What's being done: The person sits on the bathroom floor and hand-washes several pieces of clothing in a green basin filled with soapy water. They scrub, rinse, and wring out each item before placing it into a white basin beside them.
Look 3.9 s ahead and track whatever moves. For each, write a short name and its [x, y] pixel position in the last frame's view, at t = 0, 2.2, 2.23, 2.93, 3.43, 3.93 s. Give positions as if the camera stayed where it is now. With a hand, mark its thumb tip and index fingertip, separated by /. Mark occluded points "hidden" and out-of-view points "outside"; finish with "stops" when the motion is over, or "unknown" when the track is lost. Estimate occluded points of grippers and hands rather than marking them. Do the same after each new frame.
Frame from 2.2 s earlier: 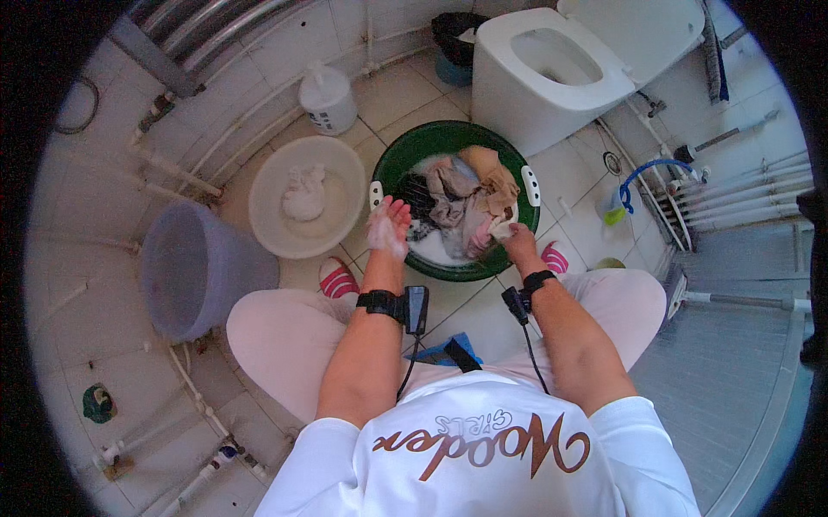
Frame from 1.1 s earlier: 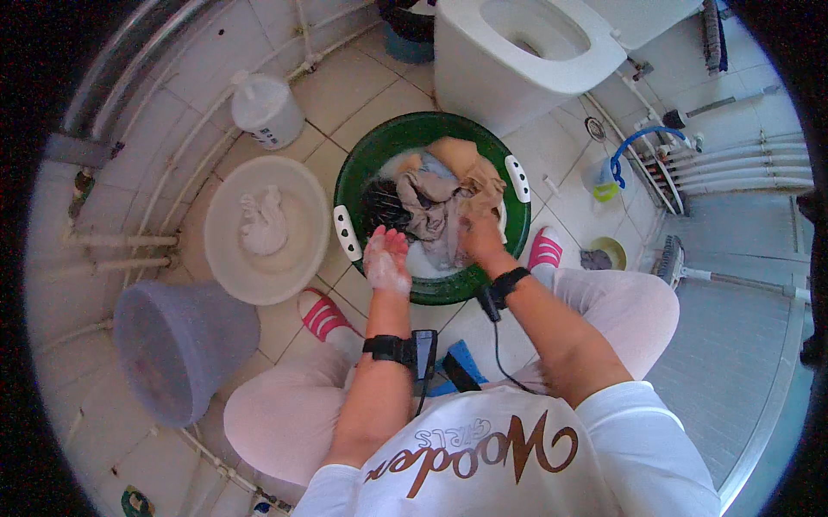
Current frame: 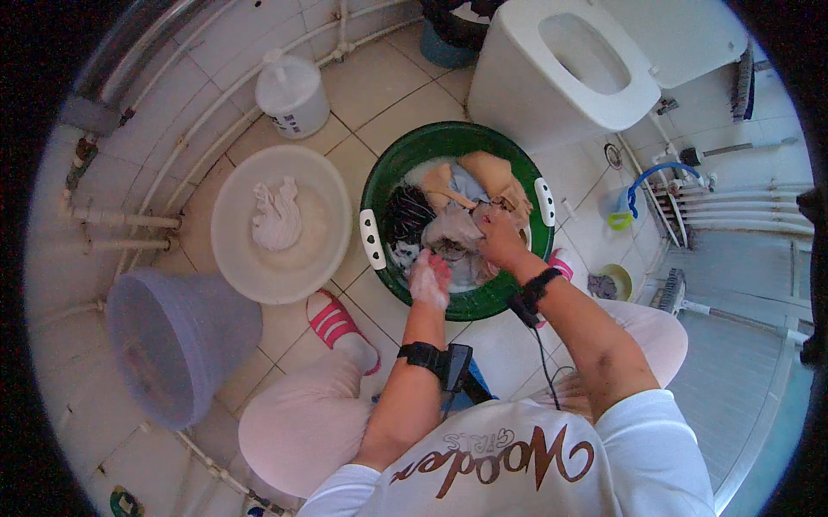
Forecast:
beige garment: [493, 180] [454, 233] [453, 234] [454, 244] [474, 215] [479, 192]
grey-taupe garment: [453, 233] [421, 247] stops
left hand: [423, 247]/[430, 249] [443, 227]/[456, 221] [440, 227]/[455, 221] [435, 231]/[455, 222] [434, 226]/[448, 227] [427, 236]/[427, 234]
right hand: [478, 236]/[476, 224] [454, 226]/[460, 228] [454, 226]/[460, 227] [454, 245]/[459, 238] [486, 219]/[489, 199] [469, 198]/[471, 187]

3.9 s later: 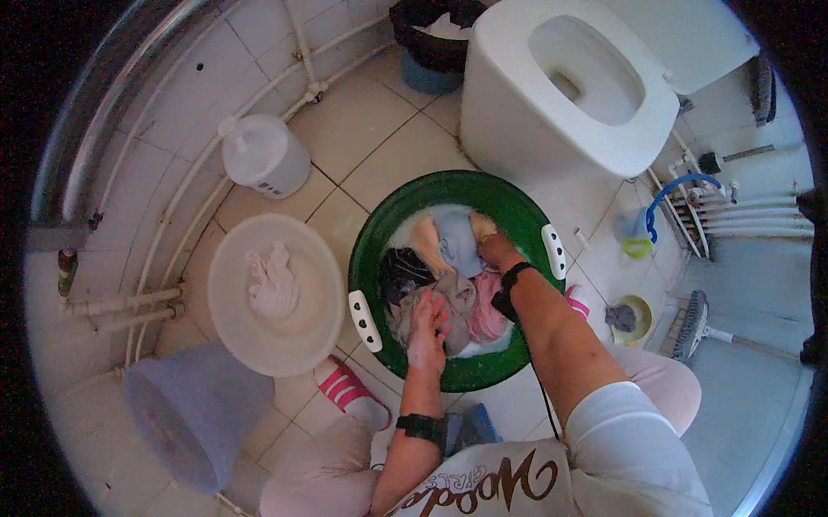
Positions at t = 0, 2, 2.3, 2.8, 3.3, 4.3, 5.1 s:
beige garment: [484, 233] [459, 323] [471, 329] [481, 321] [508, 315] [490, 336] [495, 342]
left hand: [426, 302]/[428, 293] [509, 327]/[510, 301] [470, 316]/[499, 295] [490, 310]/[515, 290] [501, 313]/[512, 301] [453, 332]/[498, 312] [486, 324]/[503, 310]
right hand: [473, 242]/[475, 227] [464, 362]/[469, 345] [477, 354]/[490, 335] [479, 360]/[489, 346] [497, 311]/[505, 307] [507, 334]/[517, 323] [498, 343]/[504, 333]

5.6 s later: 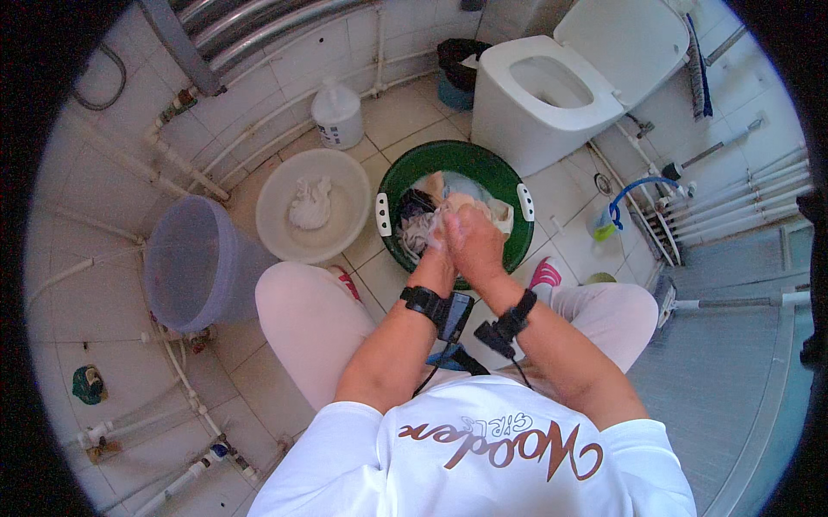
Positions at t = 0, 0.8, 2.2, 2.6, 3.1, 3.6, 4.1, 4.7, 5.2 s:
beige garment: [459, 211] [475, 207] [468, 213] [473, 215] [491, 220] [473, 215] [460, 215] [472, 222] [475, 228]
left hand: [473, 219]/[470, 208] [444, 196]/[486, 198] [460, 190]/[479, 196] [454, 187]/[473, 186] [469, 189]/[493, 198] [480, 203]/[492, 206] [465, 198]/[476, 205] [455, 190]/[472, 189] [461, 201]/[476, 199]
right hand: [465, 205]/[471, 205] [491, 193]/[487, 177] [466, 207]/[472, 203] [495, 188]/[478, 191] [499, 207]/[503, 200] [462, 205]/[470, 202] [462, 219]/[471, 219] [487, 191]/[489, 192] [474, 199]/[474, 201]

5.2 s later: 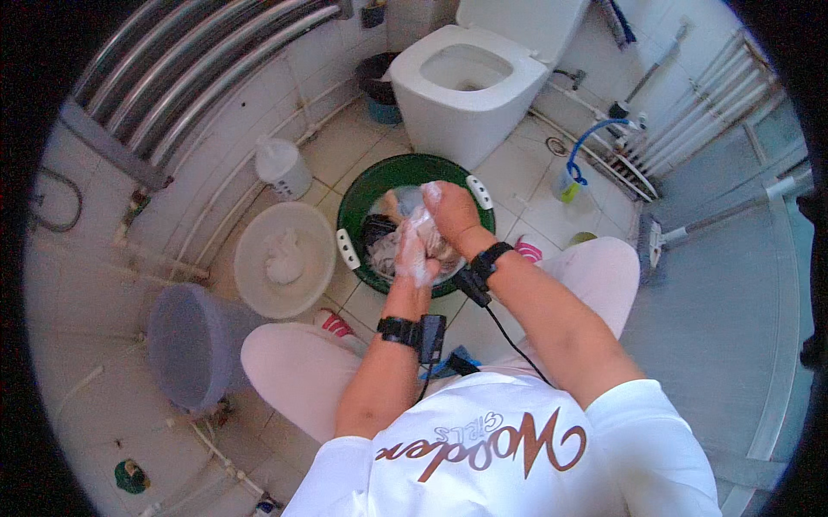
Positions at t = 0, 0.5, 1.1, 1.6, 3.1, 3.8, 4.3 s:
beige garment: [430, 235] [414, 226] [414, 233] [427, 228] [406, 228] [412, 229] [427, 227]
left hand: [409, 214]/[424, 207] [412, 210]/[429, 203] [407, 209]/[426, 202] [405, 208]/[427, 197] [400, 221]/[404, 205] [410, 204]/[426, 202] [400, 201]/[414, 198]
right hand: [415, 209]/[418, 211] [407, 208]/[412, 211] [404, 217]/[411, 219] [421, 190]/[427, 195] [408, 222]/[417, 209] [410, 211]/[423, 203] [427, 210]/[423, 203]

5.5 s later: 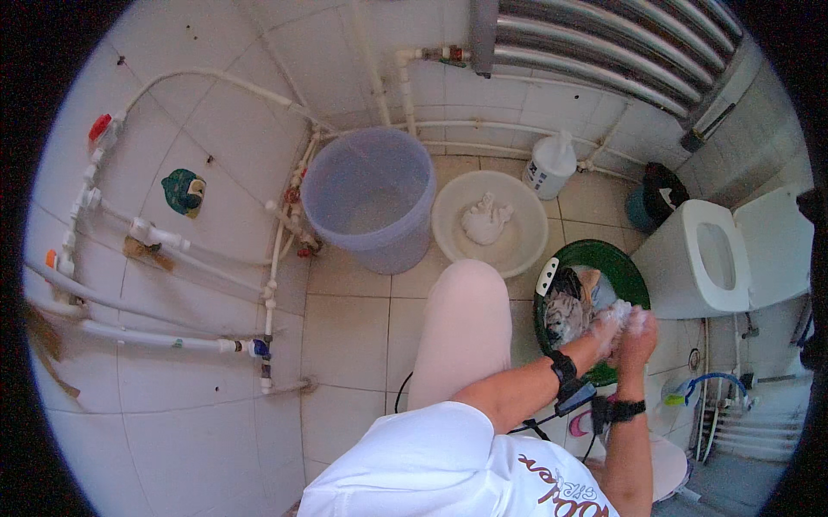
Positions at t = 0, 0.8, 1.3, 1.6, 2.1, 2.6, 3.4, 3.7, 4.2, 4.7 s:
beige garment: [620, 323] [634, 327] [612, 324] [607, 335] [618, 328] [611, 330] [618, 325] [616, 331] [629, 326] [614, 327]
right hand: [635, 309]/[634, 316] [638, 332]/[649, 320] [626, 312]/[631, 314] [620, 319]/[621, 317] [639, 312]/[643, 309] [634, 310]/[636, 306] [638, 310]/[639, 302] [640, 310]/[639, 307] [645, 319]/[650, 315] [632, 312]/[637, 318]

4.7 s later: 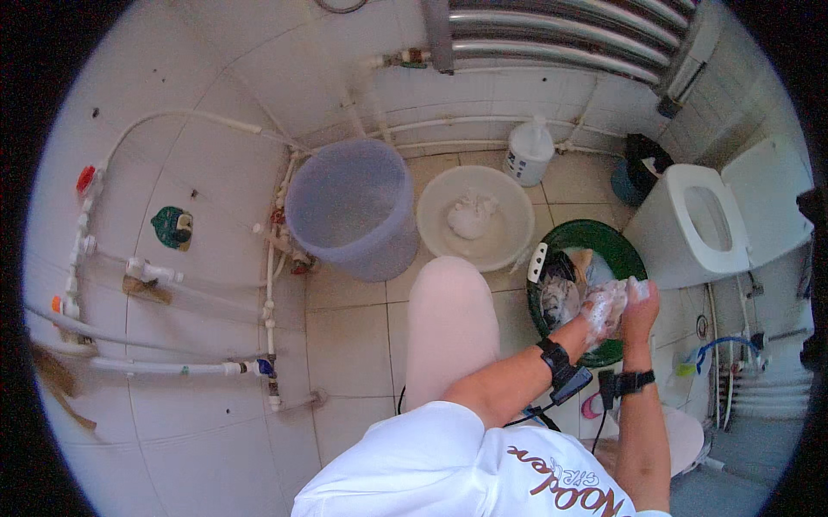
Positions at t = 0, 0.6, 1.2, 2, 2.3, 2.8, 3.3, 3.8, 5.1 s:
beige garment: [611, 304] [605, 303] [633, 302] [652, 295] [651, 300] [644, 310] [639, 312] [643, 308] [601, 318]
red valve handle: [85, 180] [85, 180] [85, 180] [77, 181] [74, 181] [84, 170] [91, 159] [75, 189] hidden
left hand: [616, 288]/[626, 293] [622, 291]/[627, 296] [644, 271]/[640, 276] [121, 108]/[109, 113] [109, 156]/[92, 169] [111, 161]/[105, 166] [110, 162]/[93, 157] [221, 29]/[218, 17] [602, 282]/[616, 292]
right hand: [626, 286]/[632, 292] [620, 296]/[625, 296] [642, 302]/[643, 280] [667, 289]/[666, 272] [664, 293]/[663, 277] [657, 302]/[653, 289] [650, 302]/[652, 289] [657, 302]/[655, 285] [609, 288]/[608, 295]

